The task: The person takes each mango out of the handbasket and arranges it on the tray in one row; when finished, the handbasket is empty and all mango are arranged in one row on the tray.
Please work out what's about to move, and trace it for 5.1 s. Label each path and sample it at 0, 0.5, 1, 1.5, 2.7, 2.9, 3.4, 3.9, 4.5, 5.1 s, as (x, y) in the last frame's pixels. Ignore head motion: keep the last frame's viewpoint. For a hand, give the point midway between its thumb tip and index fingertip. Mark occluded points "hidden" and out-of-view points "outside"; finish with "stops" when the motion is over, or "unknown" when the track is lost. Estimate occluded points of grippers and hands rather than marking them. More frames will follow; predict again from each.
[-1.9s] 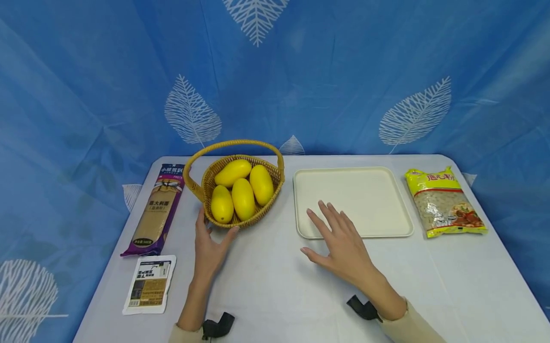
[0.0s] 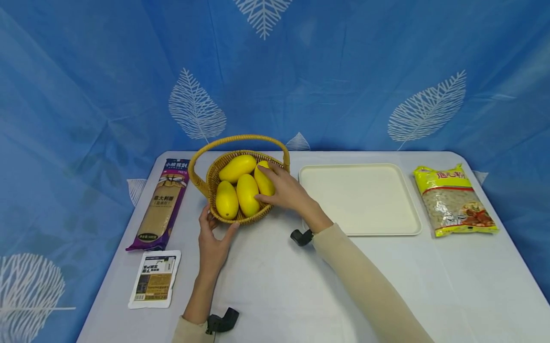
yellow mango: (265, 179) (263, 177) (264, 177) (263, 176) (269, 185) (278, 187) (297, 189) (320, 189) (322, 192) (317, 192)
right hand: (258, 182) (249, 185) (258, 181) (258, 181) (266, 197) (274, 200) (294, 202) (317, 198) stops

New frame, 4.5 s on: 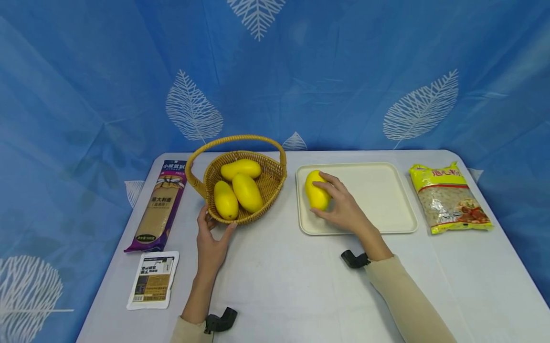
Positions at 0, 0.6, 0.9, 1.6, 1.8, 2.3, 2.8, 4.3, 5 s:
right hand: (315, 198) (311, 197) (312, 197) (313, 196) (312, 196) (317, 195) (305, 190) (244, 191) (243, 195)

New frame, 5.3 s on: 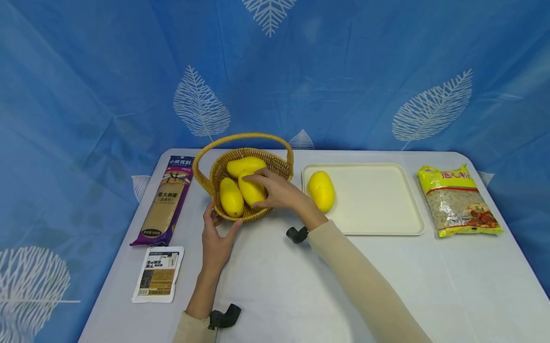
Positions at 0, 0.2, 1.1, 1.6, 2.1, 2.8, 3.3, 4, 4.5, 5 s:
yellow mango: (253, 190) (253, 190) (255, 185) (252, 195) (254, 185) (292, 178) (328, 175) (348, 186) stops
right hand: (249, 193) (249, 193) (252, 187) (249, 194) (252, 184) (291, 176) (329, 169) (349, 176) (347, 179) (346, 181)

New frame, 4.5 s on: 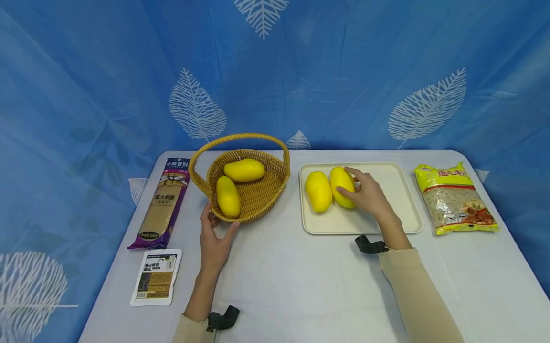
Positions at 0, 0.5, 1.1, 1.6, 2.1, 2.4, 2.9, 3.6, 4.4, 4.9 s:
right hand: (344, 179) (343, 181) (347, 178) (324, 172) (286, 184) (264, 192) (246, 198) (228, 197) stops

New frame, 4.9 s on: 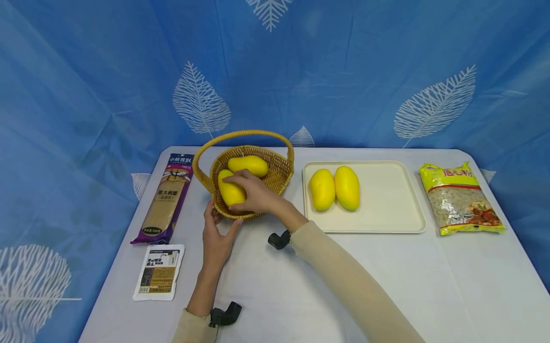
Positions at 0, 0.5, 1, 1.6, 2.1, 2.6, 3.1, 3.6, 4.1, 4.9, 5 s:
yellow mango: (232, 190) (239, 182) (253, 182) (269, 184) (285, 182) (325, 171) (361, 170) (375, 181) (372, 187) stops
right hand: (227, 195) (234, 188) (249, 189) (266, 191) (285, 189) (326, 177) (363, 173) (377, 179) (377, 183) stops

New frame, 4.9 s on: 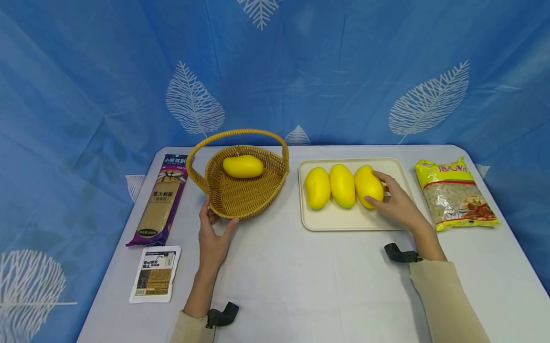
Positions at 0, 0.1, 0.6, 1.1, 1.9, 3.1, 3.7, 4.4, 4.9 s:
right hand: (373, 184) (372, 185) (374, 187) (378, 186) (349, 174) (274, 186) (254, 172) (243, 170) (240, 173)

